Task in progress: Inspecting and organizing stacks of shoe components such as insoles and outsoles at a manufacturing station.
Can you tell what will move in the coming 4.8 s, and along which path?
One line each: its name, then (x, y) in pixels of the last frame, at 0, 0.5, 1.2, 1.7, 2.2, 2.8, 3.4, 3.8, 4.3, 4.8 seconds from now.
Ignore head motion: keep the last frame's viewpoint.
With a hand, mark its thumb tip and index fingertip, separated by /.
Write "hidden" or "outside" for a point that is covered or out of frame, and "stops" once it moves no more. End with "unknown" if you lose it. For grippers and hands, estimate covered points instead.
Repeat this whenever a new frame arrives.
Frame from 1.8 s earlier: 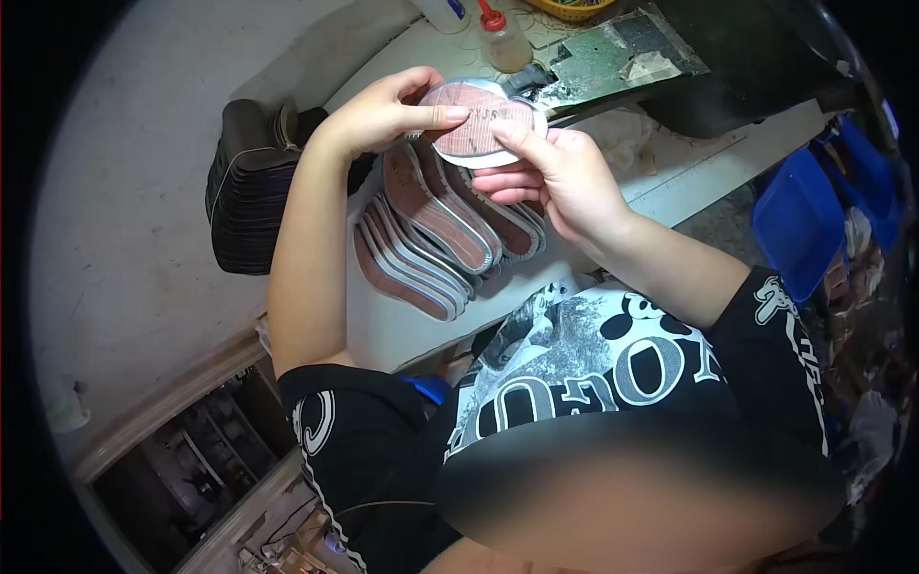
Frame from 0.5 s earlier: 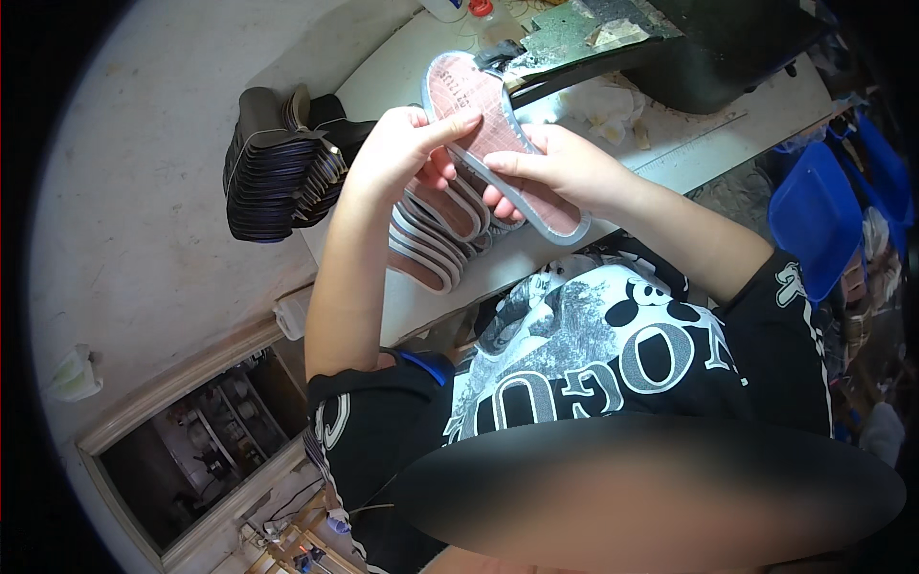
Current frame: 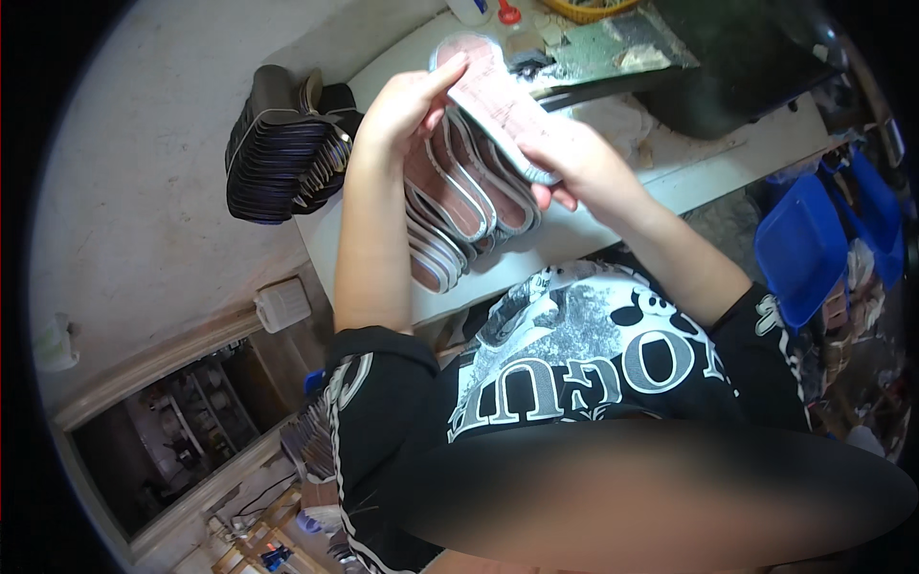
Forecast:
pink insole with grey edge binding: (497, 109) (410, 215) (407, 259) (433, 207) (428, 169) (435, 153) (436, 182) stops
pink insole with grey edge binding: hidden hidden hidden hidden hidden hidden (395, 244) (433, 184) (480, 171) (477, 156)
left hand: (455, 71)/(443, 109) (325, 180)/(327, 121) (345, 231)/(347, 180) (361, 163)/(375, 134) (352, 186)/(344, 155) (371, 192)/(337, 156) (390, 232)/(343, 238) (458, 183)/(340, 173) (433, 122)/(449, 101) (458, 113)/(440, 89)
right hand: (523, 151)/(513, 163) (520, 287)/(483, 218) (525, 317)/(473, 265) (489, 301)/(456, 264) (500, 198)/(461, 152) (518, 173)/(505, 149) (513, 220)/(499, 207) (513, 204)/(493, 187) (516, 139)/(478, 135) (507, 149)/(505, 158)

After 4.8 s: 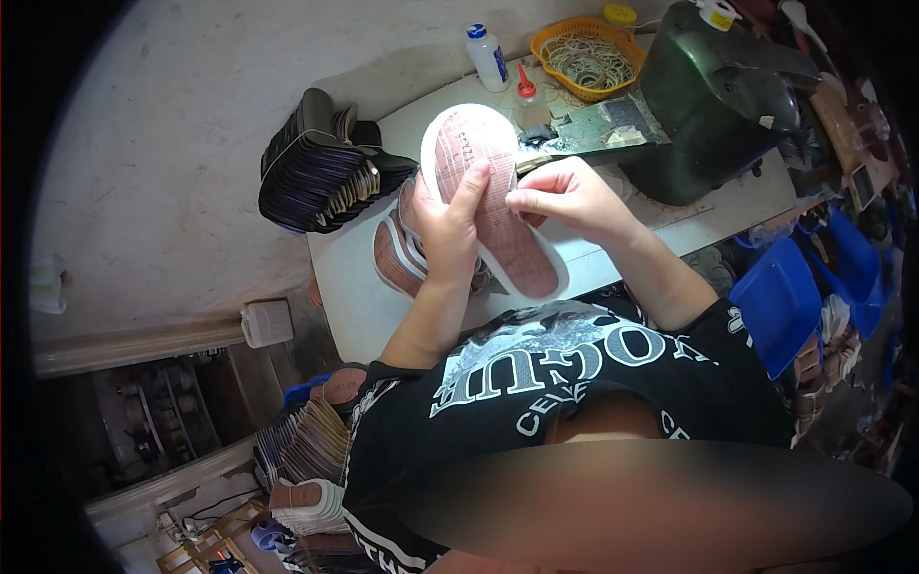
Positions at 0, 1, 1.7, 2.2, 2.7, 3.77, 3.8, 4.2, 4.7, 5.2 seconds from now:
pink insole with grey edge binding: (492, 204) (506, 225) (513, 209) (490, 193) (517, 184) (490, 154) (490, 154) (471, 163) (461, 200) (473, 220)
left hand: (485, 167)/(471, 145) (468, 175)/(482, 157) (511, 170)/(457, 138) (489, 140)/(421, 120) (494, 131)/(452, 123) (503, 151)/(493, 137) (502, 150)/(491, 138) (498, 153)/(483, 156) (498, 165)/(483, 178) (506, 169)/(494, 188)
right hand: (517, 202)/(513, 209) (528, 190)/(505, 211) (510, 196)/(515, 203) (523, 236)/(516, 249) (556, 217)/(543, 233) (529, 159)/(501, 176) (529, 157)/(501, 175) (527, 152)/(502, 176) (527, 157)/(507, 177) (520, 165)/(511, 183)

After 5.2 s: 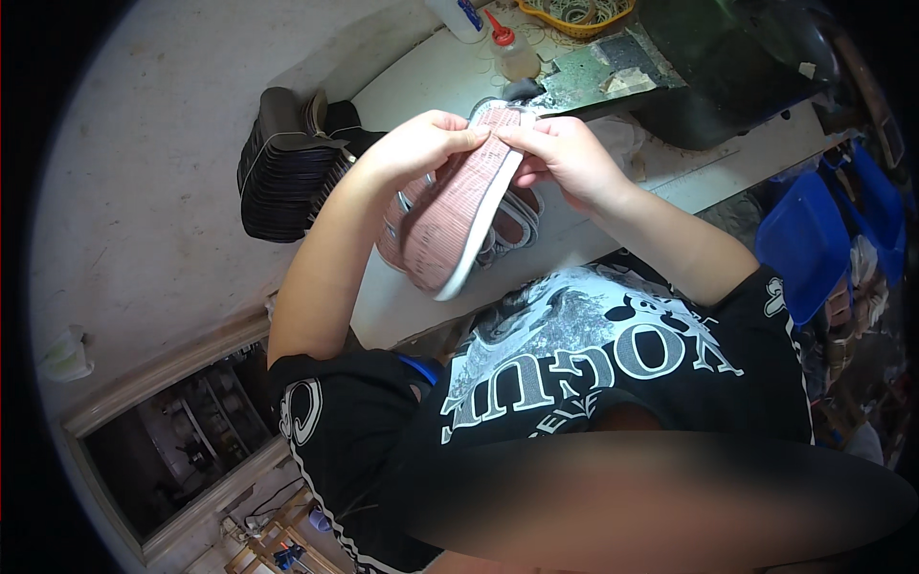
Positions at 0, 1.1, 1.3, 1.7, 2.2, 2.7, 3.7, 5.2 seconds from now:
pink insole with grey edge binding: (462, 201) (488, 142) (486, 130) (476, 119) (461, 136) (503, 184) (438, 194) hidden
pink insole with grey edge binding: hidden hidden hidden hidden hidden hidden (405, 271) (487, 218)
left hand: (490, 135)/(481, 159) (488, 115)/(485, 114) (484, 110)/(479, 110) (476, 110)/(476, 69) (474, 123)/(464, 121) (503, 128)/(477, 164) (364, 168)/(396, 189) (462, 163)/(459, 132)
right hand: (504, 131)/(498, 151) (509, 137)/(493, 143) (499, 188)/(495, 200) (498, 148)/(485, 162) (506, 119)/(486, 147) (493, 185)/(489, 169) (488, 222)/(488, 234) (510, 213)/(501, 208)

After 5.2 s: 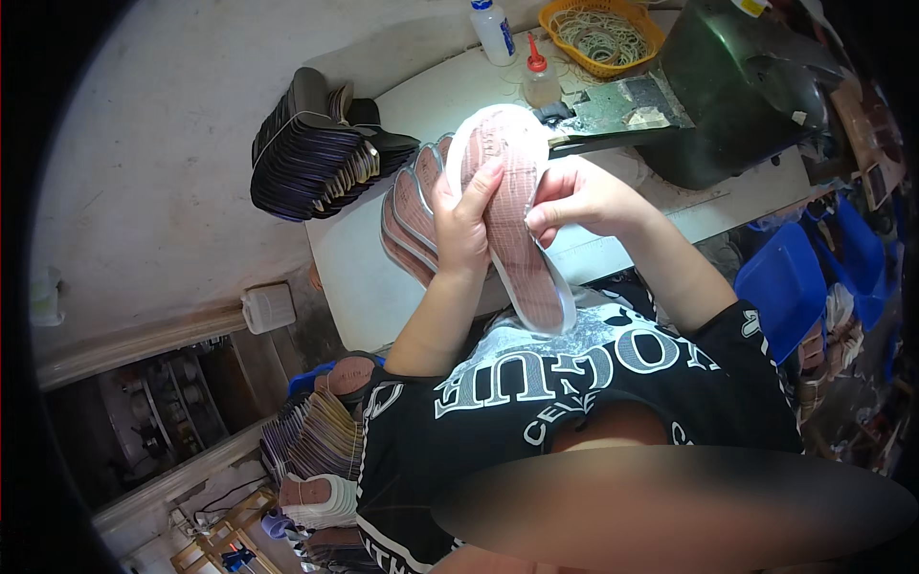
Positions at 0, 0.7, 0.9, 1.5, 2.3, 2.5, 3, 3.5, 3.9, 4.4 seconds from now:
pink insole with grey edge binding: (513, 218) (530, 174) (537, 161) (519, 133) (495, 132) (491, 131) (464, 174) (504, 195) (541, 175) (523, 147)
left hand: (496, 165)/(494, 138) (489, 116)/(492, 109) (503, 100)/(505, 94) (507, 91)/(492, 66) (507, 126)/(494, 118) (515, 130)/(499, 126) (513, 138)/(496, 150) (522, 128)/(511, 151) (524, 116)/(491, 148) (525, 130)/(527, 123)
right hand: (533, 218)/(523, 214) (576, 141)/(554, 175) (574, 194)/(556, 215) (545, 151)/(521, 170) (534, 138)/(510, 153) (549, 134)/(522, 153) (538, 127)/(518, 143) (534, 142)/(523, 144) (554, 215)/(538, 207) (538, 155)/(522, 154)

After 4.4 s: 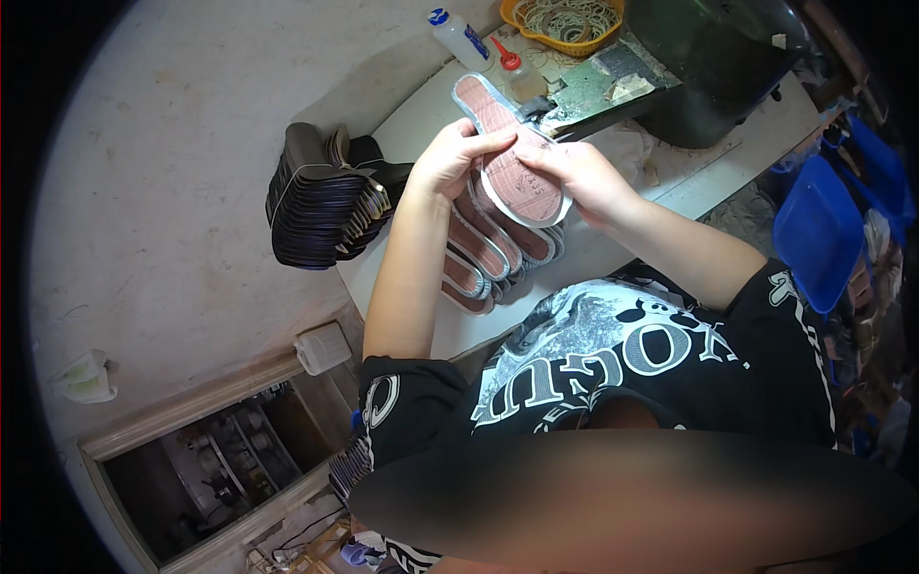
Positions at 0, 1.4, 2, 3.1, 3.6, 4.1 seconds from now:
pink insole with grey edge binding: (510, 152) (495, 157) (472, 178) (523, 198) (511, 151) (478, 210)
left hand: (509, 134)/(512, 126) (488, 142)/(479, 139) (483, 153)/(476, 155) (499, 175)/(490, 199) (472, 121)/(460, 150) (415, 261)/(404, 272)
right hand: (526, 156)/(513, 158) (527, 156)/(503, 160) (524, 138)/(501, 156) (547, 204)/(532, 213) (544, 174)/(534, 198) (509, 275)/(536, 245)

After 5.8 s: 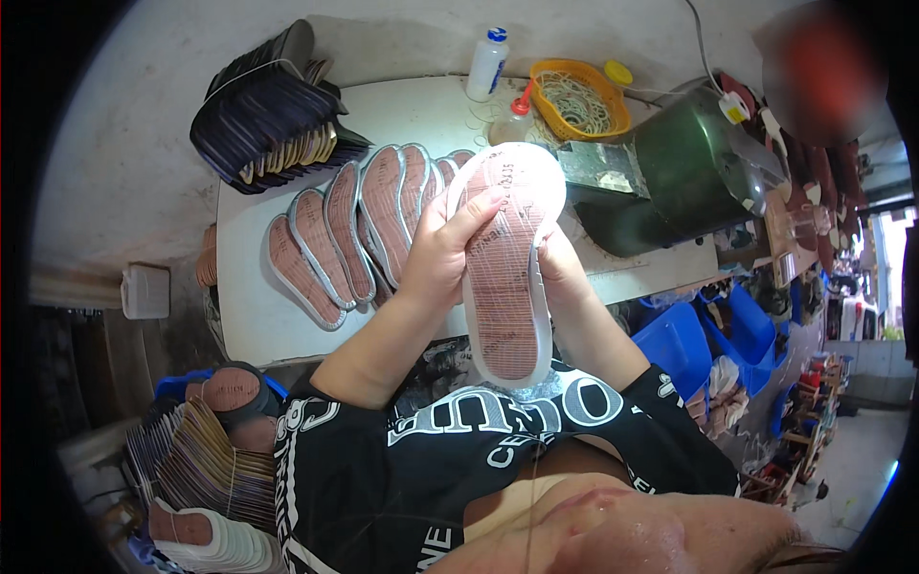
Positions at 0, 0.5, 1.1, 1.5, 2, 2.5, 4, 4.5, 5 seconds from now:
pink insole with grey edge binding: (505, 261) (492, 227) (507, 200) (494, 176) (474, 165) (447, 174) (481, 181) (480, 165) (464, 166)
left hand: (491, 193)/(504, 177) (488, 174)/(468, 162) (499, 137)/(500, 135) (486, 111)/(476, 125) (494, 164)/(489, 148) (495, 168)/(473, 161) (515, 163)/(503, 155) (501, 144)/(491, 118) (484, 149)/(465, 146)
right hand: (537, 238)/(500, 217) (516, 197)/(510, 211) (541, 249)/(518, 257) (532, 207)/(497, 212) (529, 178)/(496, 180) (534, 169)/(499, 178) (510, 189)/(491, 188) (509, 187)/(487, 189) (530, 167)/(493, 178)

